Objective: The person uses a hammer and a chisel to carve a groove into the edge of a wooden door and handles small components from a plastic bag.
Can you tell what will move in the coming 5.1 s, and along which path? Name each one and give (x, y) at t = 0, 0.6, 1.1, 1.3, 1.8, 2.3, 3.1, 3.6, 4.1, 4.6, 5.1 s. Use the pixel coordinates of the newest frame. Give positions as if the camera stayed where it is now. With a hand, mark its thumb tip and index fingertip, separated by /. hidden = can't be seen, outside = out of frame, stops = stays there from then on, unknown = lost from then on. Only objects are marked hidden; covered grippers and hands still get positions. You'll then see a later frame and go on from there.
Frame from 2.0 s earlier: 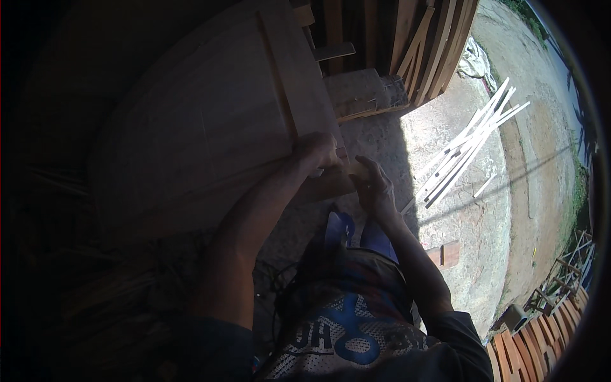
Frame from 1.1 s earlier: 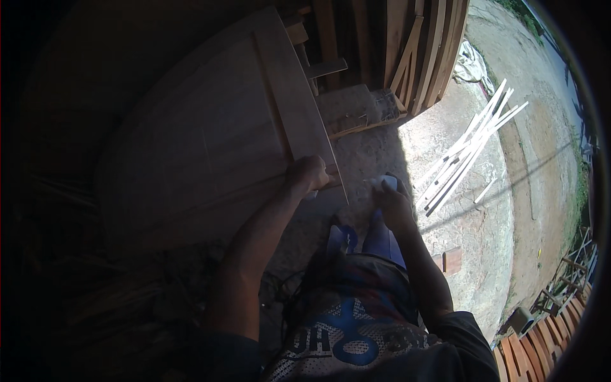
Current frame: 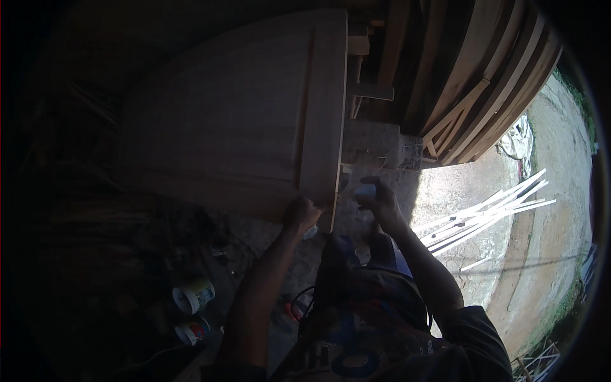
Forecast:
small white glue bottle: (365, 192) (351, 189) (347, 191) (342, 190) (339, 190) (361, 192) (360, 191) (391, 200) (388, 204) (385, 199) (395, 183)
clear plastic bag: (310, 231) (322, 230) (324, 229) (324, 229) (325, 229) (324, 227) (312, 222) (306, 219) (312, 229) stops
left hand: (324, 205)/(314, 207) (334, 202)/(319, 211) (332, 202)/(321, 208) (328, 205)/(321, 208) (331, 202)/(321, 207) (332, 203)/(320, 207) (330, 185)/(317, 189) (324, 199)/(308, 201) (328, 204)/(316, 209) stops
right hand: (358, 199)/(361, 184) (350, 194)/(352, 179) (346, 197)/(346, 181) (340, 197)/(339, 181) (339, 196)/(336, 181) (358, 198)/(358, 182) (358, 201)/(352, 181) (388, 211)/(385, 190) (387, 215)/(385, 198) (381, 210)/(385, 193) (390, 191)/(394, 177)

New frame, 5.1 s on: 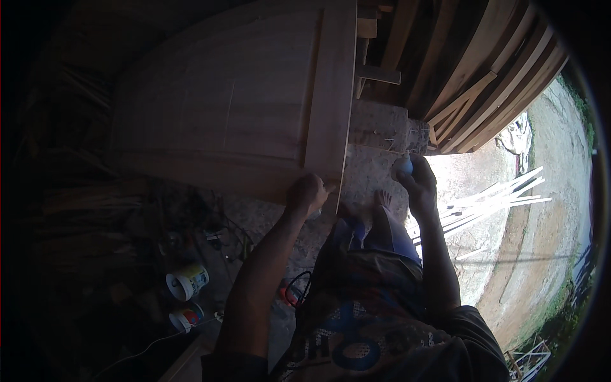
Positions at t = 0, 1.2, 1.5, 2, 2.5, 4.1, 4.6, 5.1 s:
small white glue bottle: (404, 166) (418, 154) (416, 155) (416, 154) (422, 151) (283, 216) (227, 261) (208, 231)
clear plastic bag: (315, 212) (310, 215) (310, 215) (308, 213) (306, 214) (314, 225) (260, 255) (244, 226)
left hand: (335, 188)/(317, 194) (329, 188)/(311, 199) (330, 187)/(310, 200) (328, 187)/(309, 197) (326, 188)/(307, 196) (280, 217)/(279, 205) (224, 269)/(226, 250) (206, 236)/(205, 220)
right hand: (398, 174)/(402, 160) (412, 161)/(414, 150) (412, 161)/(413, 151) (411, 160)/(413, 148) (415, 158)/(418, 145) (311, 209)/(304, 190) (262, 244)/(257, 235) (252, 232)/(247, 227)

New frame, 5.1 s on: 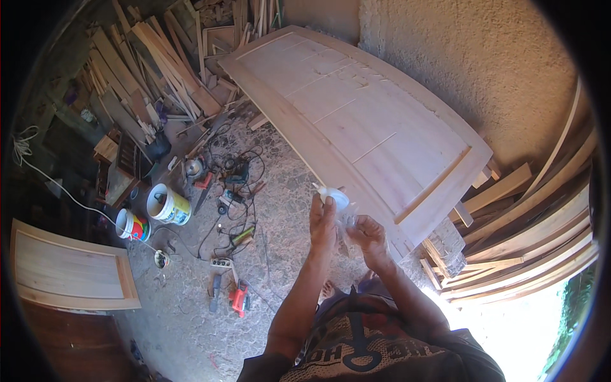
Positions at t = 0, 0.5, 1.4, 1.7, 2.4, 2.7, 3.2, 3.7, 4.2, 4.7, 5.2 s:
small white glue bottle: (335, 199) (365, 180) (394, 189) stops
clear plastic bag: (347, 222) (410, 202) (422, 201) (412, 206) (415, 207) (408, 207) (388, 246) (391, 257) (398, 261) (379, 290) (399, 275)
left hand: (329, 199)/(333, 190) (367, 181)/(366, 177) (407, 213)/(404, 206) (402, 211)/(404, 208) (407, 214)/(406, 216) (402, 217)/(402, 219) (380, 237)/(382, 228) (383, 240)/(385, 243) (382, 227)/(386, 231) (396, 259)/(394, 262) (388, 240)/(392, 239)
right hand: (349, 230)/(349, 224) (410, 209)/(409, 204) (428, 213)/(427, 205) (428, 216)/(426, 208) (429, 224)/(432, 216) (407, 227)/(407, 224) (402, 239)/(398, 237) (412, 233)/(413, 228) (416, 222)/(411, 202) (413, 223)/(410, 211) (402, 240)/(401, 227)

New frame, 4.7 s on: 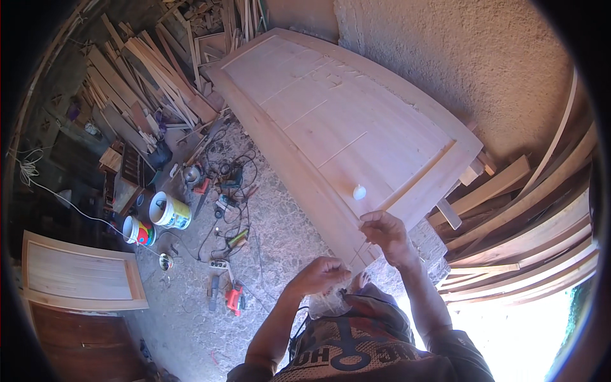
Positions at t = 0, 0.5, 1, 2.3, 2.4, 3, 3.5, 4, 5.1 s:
small white glue bottle: (359, 193) (359, 193) (359, 193) (359, 193) (359, 193) (362, 196) (364, 198) (364, 200) (297, 242)
clear plastic bag: (329, 299) (350, 286) (345, 286) (349, 241) (369, 236) (364, 191) (372, 196) (366, 203) (306, 247)
left hand: (348, 269)/(349, 272) (340, 249)/(345, 249) (336, 247)/(342, 250) (346, 241)/(348, 232) (356, 238)/(360, 229) (352, 190)/(347, 179) (374, 197)/(369, 190) (372, 201)/(364, 197) (300, 244)/(292, 222)
right hand: (366, 232)/(362, 219) (353, 249)/(351, 237) (372, 242)/(369, 237) (362, 258)/(363, 243) (361, 253)/(361, 240) (372, 182)/(373, 187) (375, 190)/(374, 194) (372, 192)/(376, 184) (314, 226)/(312, 225)

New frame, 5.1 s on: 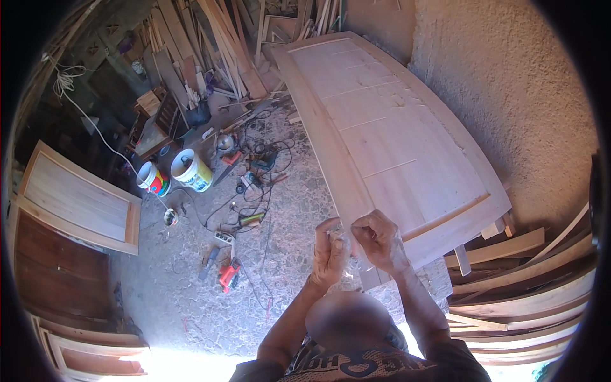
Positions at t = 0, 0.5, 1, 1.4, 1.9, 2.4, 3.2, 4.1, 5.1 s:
small white glue bottle: (339, 241) (269, 284) (234, 312) (223, 307) hidden hidden (108, 328) hidden (85, 204)
clear plastic bag: (345, 248) (276, 291) (242, 313) (222, 308) (195, 308) (153, 309) (111, 329) (86, 264) (86, 206)
left hand: (342, 243)/(338, 221) (261, 279)/(267, 270) (244, 306)/(240, 304) (235, 306)/(224, 304) (202, 306)/(190, 301) (157, 313)/(159, 308) (108, 327)/(109, 325) (88, 262)/(89, 259) (88, 204)/(88, 204)
right hand: (358, 231)/(357, 229) (282, 292)/(278, 284) (264, 295)/(254, 288) (219, 297)/(220, 291) (195, 308)/(192, 303) (157, 317)/(147, 309) (105, 323)/(102, 321) (83, 261)/(79, 254) (86, 205)/(84, 204)

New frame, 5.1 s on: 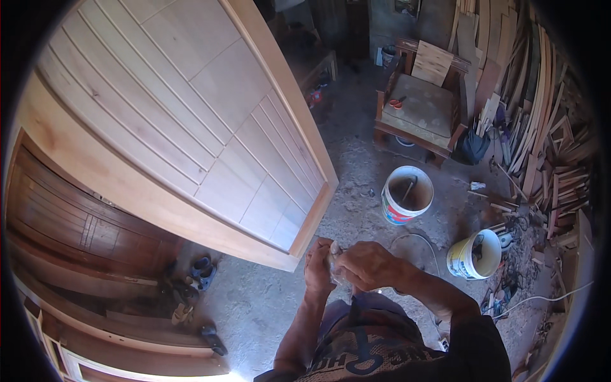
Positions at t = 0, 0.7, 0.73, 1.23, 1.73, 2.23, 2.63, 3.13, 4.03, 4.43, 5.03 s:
small white glue bottle: (335, 254) (321, 97) (319, 91) hidden hidden hidden (272, 43) (263, 44) hidden hidden (164, 42)
clear plastic bag: (336, 264) (326, 94) (324, 88) (332, 60) (332, 48) (306, 47) (279, 43) (271, 42) (247, 59) (214, 50) (164, 43)
left hand: (330, 245)/(336, 248) (320, 94)/(316, 97) (320, 88)/(316, 91) (335, 70)/(328, 67) (328, 50)/(328, 50) (293, 50)/(296, 48) (268, 46)/(271, 47) (262, 45)/(263, 48) (253, 63)/(241, 63) (238, 61)/(225, 61) (241, 63)/(227, 66)
right hand: (344, 272)/(341, 267) (340, 88)/(338, 76) (342, 79)/(342, 66) (334, 55)/(328, 47) (331, 47)/(324, 40) (303, 44)/(297, 43) (282, 41)/(277, 36) (271, 39)/(270, 37) (249, 52)/(234, 48) (232, 54)/(223, 51) (168, 43)/(165, 40)

